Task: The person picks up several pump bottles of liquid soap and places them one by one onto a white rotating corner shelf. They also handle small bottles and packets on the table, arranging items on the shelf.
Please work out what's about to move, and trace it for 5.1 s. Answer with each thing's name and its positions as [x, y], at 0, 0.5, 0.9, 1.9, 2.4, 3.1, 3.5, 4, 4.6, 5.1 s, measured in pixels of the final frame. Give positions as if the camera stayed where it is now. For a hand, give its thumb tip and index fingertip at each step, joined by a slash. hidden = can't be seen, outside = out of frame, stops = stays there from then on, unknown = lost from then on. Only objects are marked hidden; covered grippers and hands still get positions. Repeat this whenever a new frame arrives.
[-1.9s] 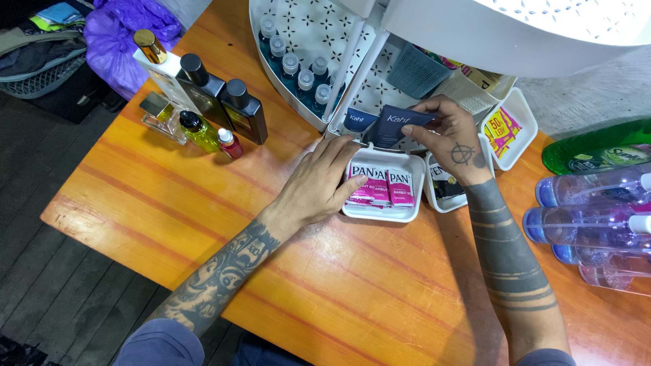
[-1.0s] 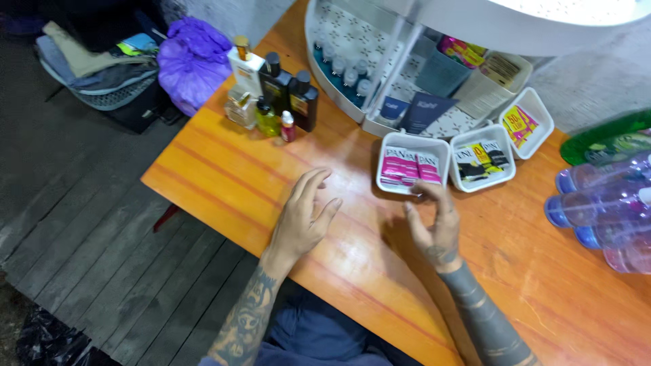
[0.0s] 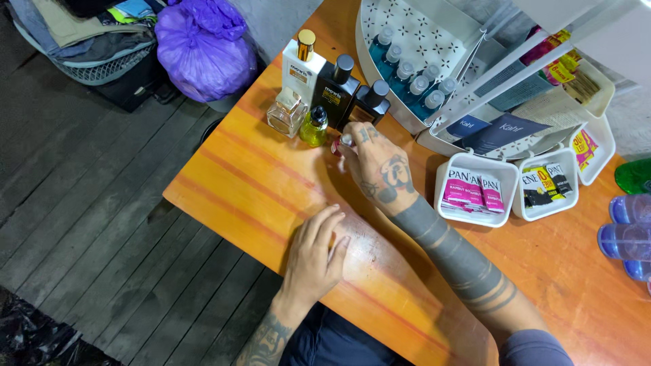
small pink dropper bottle: [341, 145] [420, 224] [527, 285] [562, 324] [543, 284] [533, 288] [538, 289] [543, 290] [532, 280] [561, 290]
left hand: [344, 241]/[339, 214] [423, 250]/[417, 223] [542, 325]/[542, 302] [607, 358]/[607, 324] [595, 330]/[562, 281] [547, 333]/[581, 295] [550, 330]/[590, 304] [558, 327]/[565, 300] [557, 322]/[564, 292] [575, 324]/[584, 302]
right hand: [341, 149]/[348, 134] [449, 226]/[462, 214] [567, 327]/[562, 290] outside/[610, 265] [583, 313]/[561, 289] [581, 309]/[554, 291] [586, 310]/[556, 293] [612, 312]/[581, 292] [595, 304]/[561, 285] [644, 320]/[631, 314]

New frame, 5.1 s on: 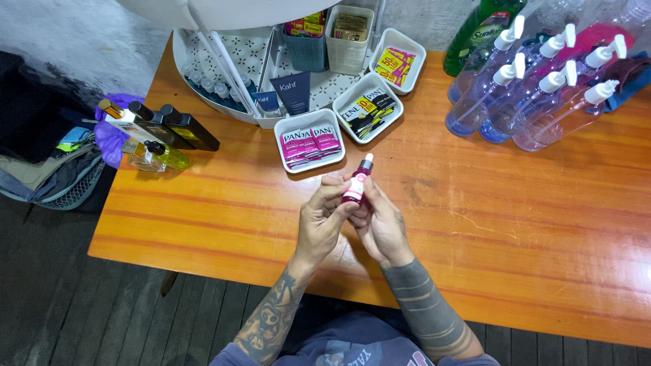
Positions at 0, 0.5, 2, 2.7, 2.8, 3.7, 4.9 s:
small pink dropper bottle: [357, 185] [348, 193] [355, 207] [367, 211] [367, 213] [377, 214] [203, 165]
left hand: [353, 205]/[354, 185] [347, 211]/[349, 189] [361, 220]/[350, 204] [352, 217]/[362, 207] [348, 211]/[361, 208] [366, 232]/[372, 211] [193, 201]/[188, 187]
right hand: [375, 177]/[348, 179] [351, 206]/[340, 176] [361, 207]/[345, 191] [366, 220]/[365, 202] [365, 222]/[363, 203] [386, 213]/[384, 195] [189, 173]/[187, 153]

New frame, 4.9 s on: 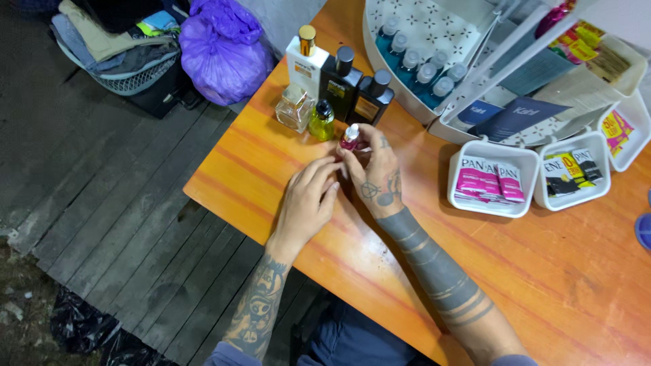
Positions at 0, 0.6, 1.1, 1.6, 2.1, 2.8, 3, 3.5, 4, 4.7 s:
small pink dropper bottle: [351, 140] [344, 135] [344, 129] stops
clear purple pump bottle: [644, 231] [644, 231] [644, 231] [644, 231] [644, 231] outside outside [621, 258] [641, 257] outside
left hand: [335, 185]/[336, 164] [343, 187]/[344, 156] [447, 292]/[454, 260] outside outside outside outside outside outside outside
right hand: [344, 148]/[358, 124] [348, 149]/[361, 142] [458, 296]/[457, 277] [611, 363]/[590, 354] outside outside outside outside outside outside

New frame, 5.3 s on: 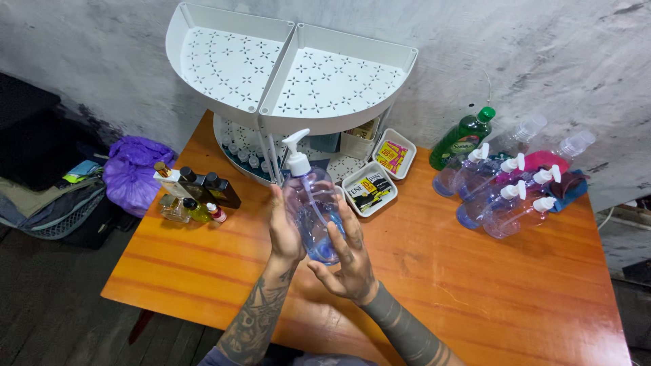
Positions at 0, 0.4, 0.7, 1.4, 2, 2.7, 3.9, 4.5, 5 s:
clear purple pump bottle: [313, 211] [310, 210] [315, 213] [354, 240] [351, 234] [357, 218] [344, 192] [355, 178] [350, 155]
left hand: [268, 189]/[313, 178] [272, 178]/[314, 178] [275, 183]/[316, 179] [344, 237]/[350, 209] [343, 228]/[355, 212] [327, 216]/[344, 210] [318, 212]/[335, 179] [352, 209]/[331, 164] [355, 195]/[318, 148]
right hand: [307, 263]/[329, 222] [321, 259]/[314, 233] [323, 268]/[336, 206] [360, 221]/[352, 210] [378, 206]/[362, 195] [349, 222]/[364, 191] [346, 228]/[377, 179] [357, 205]/[375, 166] [341, 168]/[376, 110]

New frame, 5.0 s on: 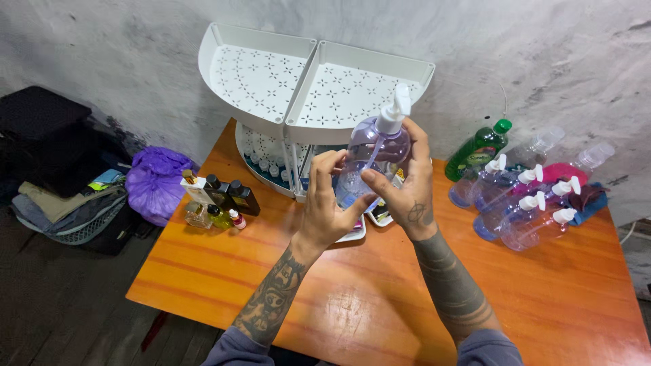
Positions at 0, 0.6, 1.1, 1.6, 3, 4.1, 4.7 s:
clear purple pump bottle: [371, 161] [373, 42] [325, 15] [329, 21] [327, 29] [330, 41] [330, 41]
left hand: [375, 199]/[342, 153] [281, 102]/[257, 59] [294, 49]/[294, 17] [316, 67]/[316, 49] [314, 79]/[314, 62] [485, 211]/[493, 192] [500, 232]/[483, 199]
right hand: [365, 172]/[398, 118] [382, 15]/outside [314, 6]/outside [320, 15]/outside [316, 31]/outside [555, 184]/[562, 167] [504, 247]/[502, 239]

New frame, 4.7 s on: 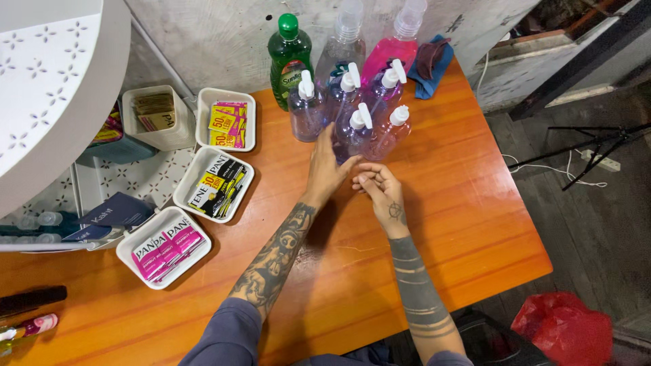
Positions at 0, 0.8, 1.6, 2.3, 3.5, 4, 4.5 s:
clear purple pump bottle: [351, 140] [97, 305] outside outside outside outside outside
left hand: [358, 158]/[330, 125] [94, 362]/[53, 257] outside/[5, 291] outside outside outside outside
right hand: [364, 179]/[361, 169] outside/[157, 260] outside/[36, 308] outside/[76, 284] outside/[52, 307] outside/[59, 265] [60, 333]/[69, 250]

